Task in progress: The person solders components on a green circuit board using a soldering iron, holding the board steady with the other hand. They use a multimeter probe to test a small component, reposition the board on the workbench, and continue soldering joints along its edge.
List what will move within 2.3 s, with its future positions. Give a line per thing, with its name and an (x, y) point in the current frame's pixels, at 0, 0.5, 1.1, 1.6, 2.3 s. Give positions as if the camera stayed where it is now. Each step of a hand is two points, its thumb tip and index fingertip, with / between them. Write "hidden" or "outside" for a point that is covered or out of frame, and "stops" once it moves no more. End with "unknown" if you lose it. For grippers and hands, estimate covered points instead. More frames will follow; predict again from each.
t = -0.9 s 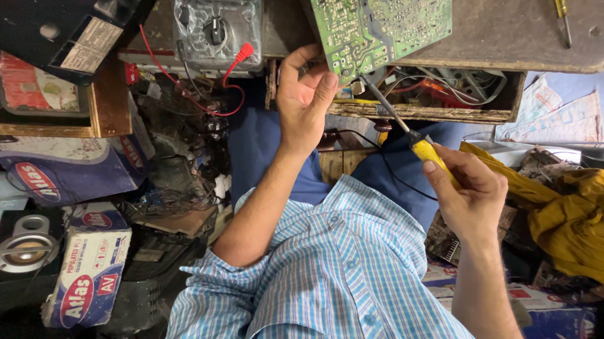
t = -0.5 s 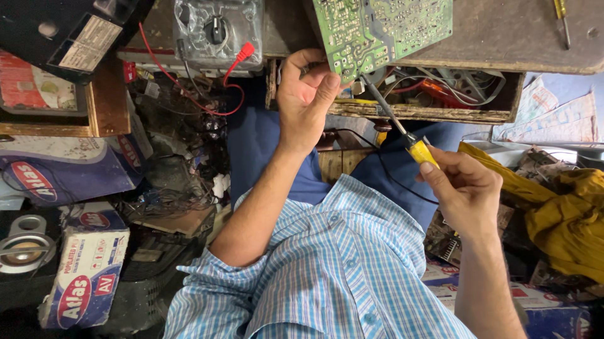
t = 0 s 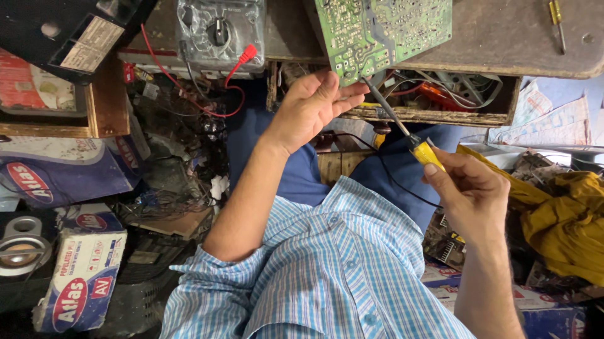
yellow-handled soldering iron: (416, 142) (459, 142) (464, 127) (419, 142) (416, 140)
left hand: (329, 75)/(356, 75) (333, 75)/(359, 70) (334, 80)/(345, 70) (339, 79)/(322, 55) (331, 82)/(325, 59)
right hand: (430, 167)/(433, 154) (474, 166)/(484, 152) (477, 152)/(483, 142) (434, 162)/(441, 149) (432, 161)/(436, 147)

